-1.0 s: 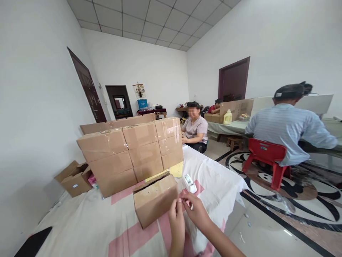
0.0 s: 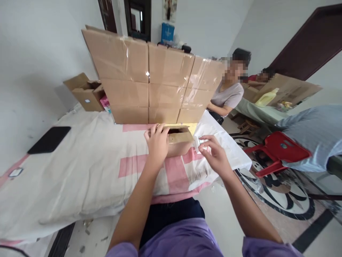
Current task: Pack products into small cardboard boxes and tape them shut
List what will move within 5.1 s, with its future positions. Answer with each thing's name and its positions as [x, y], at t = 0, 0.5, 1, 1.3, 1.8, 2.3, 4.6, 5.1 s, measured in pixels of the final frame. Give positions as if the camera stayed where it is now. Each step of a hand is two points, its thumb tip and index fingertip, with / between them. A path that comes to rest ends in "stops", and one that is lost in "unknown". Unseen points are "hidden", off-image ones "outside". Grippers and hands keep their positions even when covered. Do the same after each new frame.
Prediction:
small taped cardboard box: [174, 141] [171, 137] [171, 139] [170, 139] [168, 138] [169, 139] [175, 141] [166, 145]
strip of clear tape: [194, 146] [175, 130] [173, 132] [173, 131] [154, 136] stops
left hand: [167, 135]/[171, 130] [174, 142]/[169, 135] [175, 142]/[170, 135] [176, 142]/[170, 136] [183, 143]/[179, 134] [184, 143]/[188, 140] unknown
right hand: [201, 148]/[199, 151] [179, 133]/[181, 134] [179, 133]/[179, 134] [178, 133]/[179, 128] [179, 132]/[179, 125] [190, 132]/[188, 127] [187, 152]/[192, 138] unknown

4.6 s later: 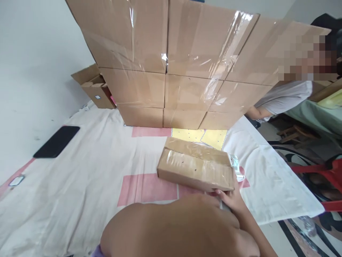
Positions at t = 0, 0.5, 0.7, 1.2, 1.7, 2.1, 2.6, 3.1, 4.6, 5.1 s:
small taped cardboard box: [197, 166] [181, 168] [176, 168] [182, 171] [176, 165] [166, 172] [166, 172] [168, 172] [167, 173] [170, 177]
small white label sticker: hidden hidden [123, 124] [125, 124] [118, 118] [141, 133] [242, 232] [231, 197] [199, 182] [197, 188]

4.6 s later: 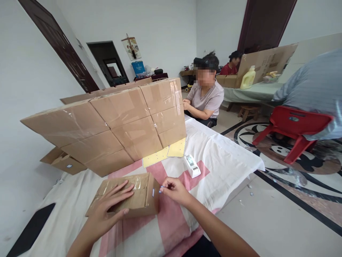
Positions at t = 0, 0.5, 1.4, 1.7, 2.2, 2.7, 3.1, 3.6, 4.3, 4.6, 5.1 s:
small white label sticker: [161, 190] [160, 195] [151, 198] [151, 198] [151, 199] [150, 202] [148, 203] [149, 209] hidden hidden hidden
left hand: [128, 207]/[134, 192] [117, 199]/[123, 199] [118, 198]/[123, 199] [119, 198]/[124, 200] [129, 212]/[125, 202] [150, 203]/[134, 203] [148, 204]/[134, 205] [146, 210]/[131, 210] [144, 211]/[128, 211] [142, 210]/[130, 208] unknown
right hand: [160, 190]/[166, 191] [157, 196]/[161, 196] [150, 199]/[153, 201] [149, 198]/[152, 201] [150, 198]/[149, 185] [149, 200]/[152, 191] [149, 198]/[153, 192] [148, 207]/[146, 192] [148, 212]/[148, 201] [149, 208]/[150, 202] [150, 207]/[149, 200]

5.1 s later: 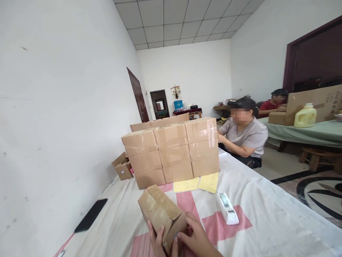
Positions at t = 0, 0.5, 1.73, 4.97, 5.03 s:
small taped cardboard box: [162, 216] [187, 193] [228, 159] stops
right hand: [178, 235]/[178, 227] [198, 214]/[199, 212] [247, 185]/[246, 189] [135, 181]/[136, 181] [126, 186]/[126, 183]

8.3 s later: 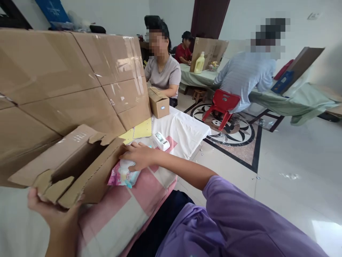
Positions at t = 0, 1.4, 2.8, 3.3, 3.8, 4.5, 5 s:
pink and white product packet: [124, 173] [126, 174] [83, 178] [93, 177] [97, 175] stops
small cardboard box with flaps: [75, 168] [84, 167] [104, 166] [107, 166] [107, 167] [110, 166] [110, 168]
left hand: [88, 195]/[38, 185] [86, 193]/[34, 187] [100, 198]/[46, 186] [99, 198]/[47, 183] [99, 198]/[48, 184] stops
right hand: [129, 169]/[120, 158] [120, 171]/[126, 155] [89, 178]/[87, 161] [91, 179]/[96, 162] [91, 180]/[101, 164] [105, 165]/[110, 164] [110, 166]/[109, 167]

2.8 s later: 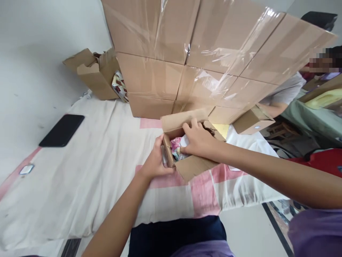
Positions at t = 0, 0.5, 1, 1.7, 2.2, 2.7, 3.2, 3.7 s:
pink and white product packet: [180, 146] [183, 150] [184, 150] [186, 148] [185, 149] [188, 147] [192, 145] hidden
small cardboard box with flaps: [191, 146] [193, 149] [193, 150] [198, 151] [196, 151] [199, 152] [199, 149] [196, 145]
left hand: [177, 170]/[165, 135] [176, 169]/[168, 135] [176, 169]/[168, 135] [177, 169]/[168, 134] [178, 171]/[168, 134] [177, 169]/[168, 134] [175, 165]/[169, 135] [176, 151]/[167, 132]
right hand: [181, 149]/[186, 134] [180, 150]/[188, 138] [179, 150]/[187, 141] [195, 148]/[198, 149] [194, 150]/[196, 152] unknown

